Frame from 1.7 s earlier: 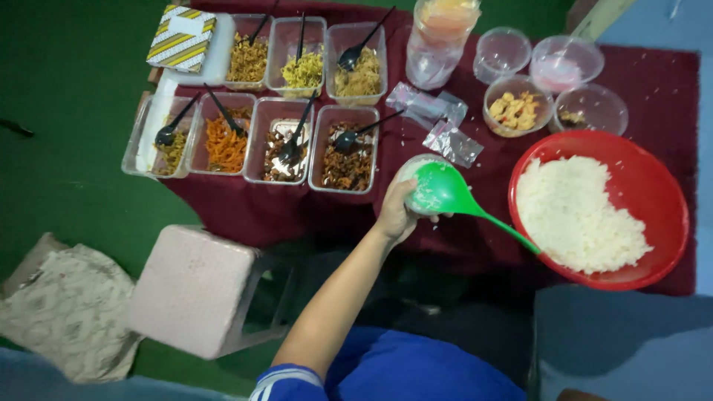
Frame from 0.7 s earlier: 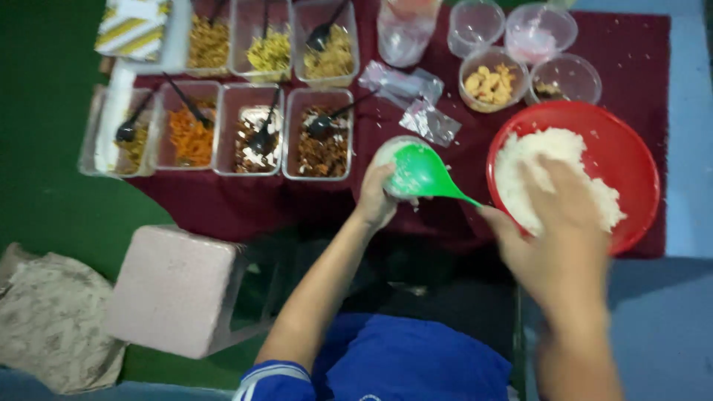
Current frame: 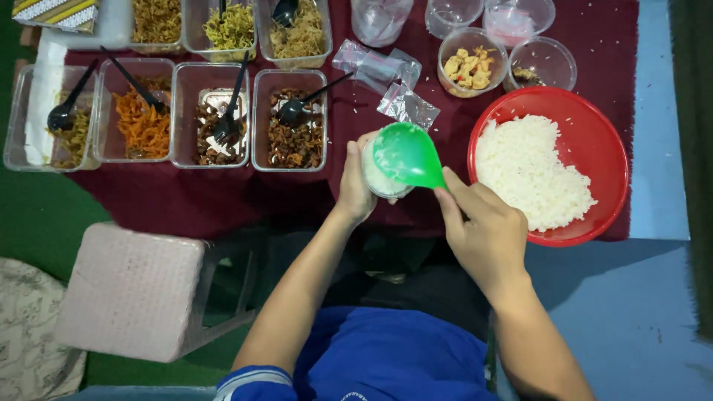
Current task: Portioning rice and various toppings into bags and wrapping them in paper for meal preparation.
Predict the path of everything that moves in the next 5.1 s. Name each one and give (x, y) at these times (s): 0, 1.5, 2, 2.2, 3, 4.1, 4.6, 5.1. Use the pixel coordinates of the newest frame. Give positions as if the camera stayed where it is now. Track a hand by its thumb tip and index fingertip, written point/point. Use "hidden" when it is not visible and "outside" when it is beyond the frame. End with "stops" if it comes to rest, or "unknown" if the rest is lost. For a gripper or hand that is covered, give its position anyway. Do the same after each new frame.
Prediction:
green plastic rice spoon: (417, 163) (424, 170) (419, 163) (416, 170) (422, 182) (414, 189) stops
right hand: (436, 194)/(438, 176) (446, 198)/(447, 179) (443, 197)/(444, 176) (442, 197)/(443, 176) (445, 210)/(445, 193) stops

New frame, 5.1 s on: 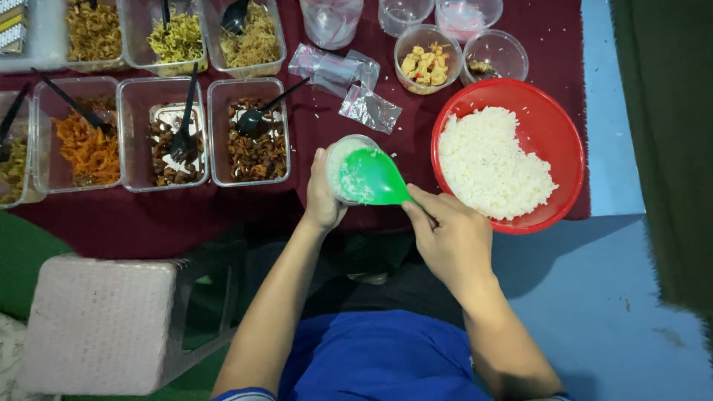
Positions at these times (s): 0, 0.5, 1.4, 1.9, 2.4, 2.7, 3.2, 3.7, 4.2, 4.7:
green plastic rice spoon: (382, 183) (382, 181) (383, 179) (378, 178) (373, 174) (379, 174) (516, 187) (596, 183) stops
small clear cup of rice: (355, 168) (356, 169) (356, 169) (352, 165) (353, 162) (350, 166) (345, 170) (355, 169) (340, 167) (347, 164)
red bowl of rice: (508, 156) (508, 156) (508, 156) (508, 156) (508, 156) (508, 156) (508, 156) (498, 154) (568, 147) (614, 149)
left hand: (321, 147)/(354, 141) (321, 147)/(354, 141) (322, 145)/(357, 141) (319, 144)/(351, 136) (320, 142)/(351, 138) (318, 149)/(347, 145) (310, 155)/(345, 141) (318, 144)/(359, 140) (309, 150)/(343, 141) (313, 147)/(352, 144)
right hand: (408, 203)/(407, 188) (409, 202)/(406, 187) (408, 201)/(407, 185) (404, 198)/(403, 184) (401, 194)/(400, 179) (404, 196)/(402, 182) (530, 214)/(534, 205) (557, 193)/(548, 195) (592, 212)/(588, 209) (651, 214)/(658, 221)

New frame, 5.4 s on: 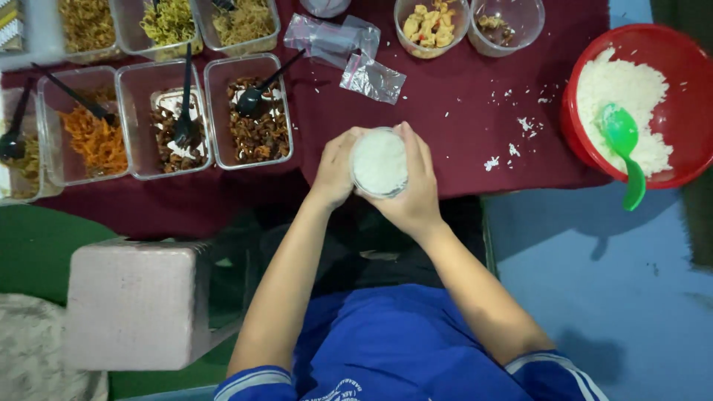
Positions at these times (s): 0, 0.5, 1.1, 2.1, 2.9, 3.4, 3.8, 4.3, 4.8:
small clear cup of rice: (380, 163) (475, 110) (482, 109) stops
small clear plastic bag: (372, 79) (372, 79) (372, 79) (375, 96) (392, 149) (396, 149) (370, 134) (362, 137) (342, 144)
round clear tub of yellow food pieces: (431, 23) (431, 23) (431, 23) (431, 23) (431, 23) (431, 23) (431, 23) (428, 19) (387, 108)
left hand: (359, 129)/(381, 137) (374, 136)/(385, 145) (383, 147)/(373, 154) (366, 95)/(363, 94) (392, 153)/(382, 120) (379, 140)/(379, 131) (352, 134)/(353, 134) (342, 136)/(343, 138) (322, 148)/(323, 150)
right hand: (357, 190)/(409, 125) (441, 133)/(509, 83) (441, 142)/(456, 131) (432, 150)/(438, 147) (401, 150)/(399, 124) (402, 143)/(400, 132) (415, 123)/(418, 109) (421, 58)/(423, 58) (392, 145)/(391, 138)

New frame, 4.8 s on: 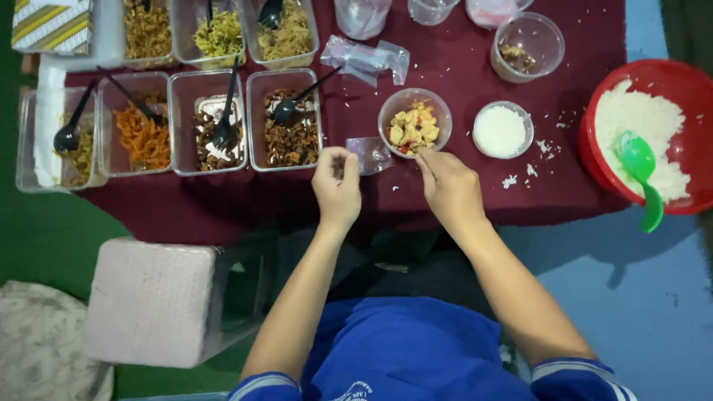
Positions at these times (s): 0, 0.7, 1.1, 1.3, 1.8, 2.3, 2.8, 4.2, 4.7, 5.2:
small clear plastic bag: (369, 155) (382, 187) (397, 198) (399, 201) (408, 205) (396, 191) (379, 192) (313, 193) (358, 170) (367, 164)
black plastic spork: (301, 97) (301, 97) (301, 97) (301, 97) (301, 97) (301, 97) (301, 97) (380, 99) (448, 122) (427, 130)
left hand: (351, 157)/(351, 159) (400, 209)/(397, 207) (406, 209)/(408, 219) (398, 203)/(394, 217) (394, 225)/(404, 213) (403, 200)/(404, 199) (389, 201)/(387, 199) (318, 203)/(311, 202) (352, 181)/(355, 181) (365, 173)/(362, 172)
right hand: (417, 157)/(417, 151) (393, 206)/(399, 197) (409, 198)/(407, 194) (412, 200)/(407, 202) (421, 202)/(420, 201) (406, 210)/(406, 192) (394, 200)/(386, 190) (396, 78)/(405, 84) (471, 112)/(469, 111) (435, 128)/(436, 125)

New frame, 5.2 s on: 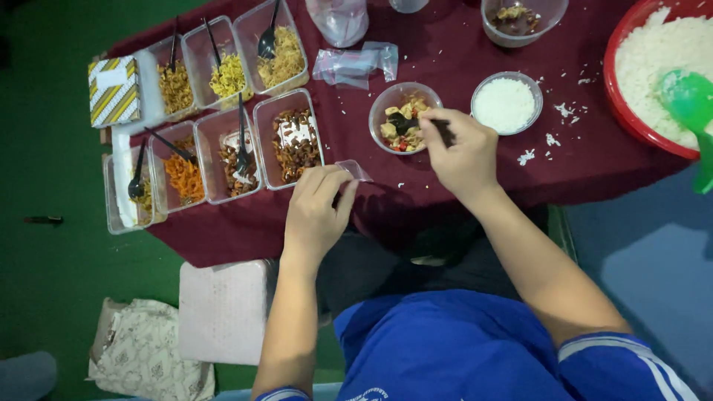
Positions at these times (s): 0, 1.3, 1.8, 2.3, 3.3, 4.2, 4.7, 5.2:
small clear plastic bag: (353, 172) (377, 162) (376, 165) (377, 171) (377, 168) (367, 180) (360, 162) (357, 164)
black plastic spork: (419, 124) (412, 124) (411, 129) (389, 159) (394, 167) (449, 119) (420, 108) (413, 117)
left hand: (355, 179)/(351, 179) (376, 164)/(368, 159) (374, 167)/(366, 164) (375, 168)/(364, 167) (371, 166)/(369, 167) (358, 170)/(351, 169) (354, 158)/(346, 157) (357, 162)/(353, 161)
right hand: (420, 121)/(420, 119) (423, 112)/(421, 110) (425, 113)/(422, 116) (395, 159)/(393, 159) (394, 175)/(395, 176) (464, 109)/(464, 113) (430, 107)/(427, 104) (426, 108)/(422, 110)

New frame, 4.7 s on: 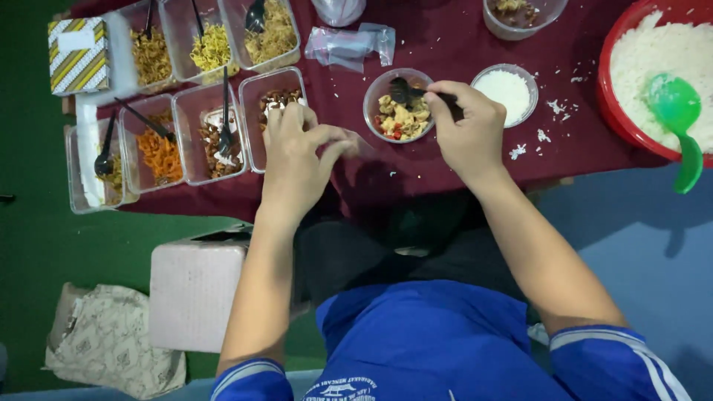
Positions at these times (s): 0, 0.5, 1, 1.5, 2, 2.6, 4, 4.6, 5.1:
black plastic spork: (421, 94) (413, 103) (410, 108) (427, 112) (402, 141) (425, 103) (422, 103) (416, 111) (421, 111)
left hand: (350, 142)/(342, 141) (353, 147)/(348, 145) (352, 147)/(348, 145) (360, 144)/(356, 142) (363, 145)/(356, 143) (360, 146)/(353, 146) stops
right hand: (431, 93)/(429, 89) (428, 94)/(423, 96) (422, 104)/(420, 103) (455, 106)/(454, 104) (408, 142)/(410, 140) (434, 103)/(434, 102) (440, 100)/(437, 95) (425, 105)/(424, 106) (431, 103)/(432, 107)

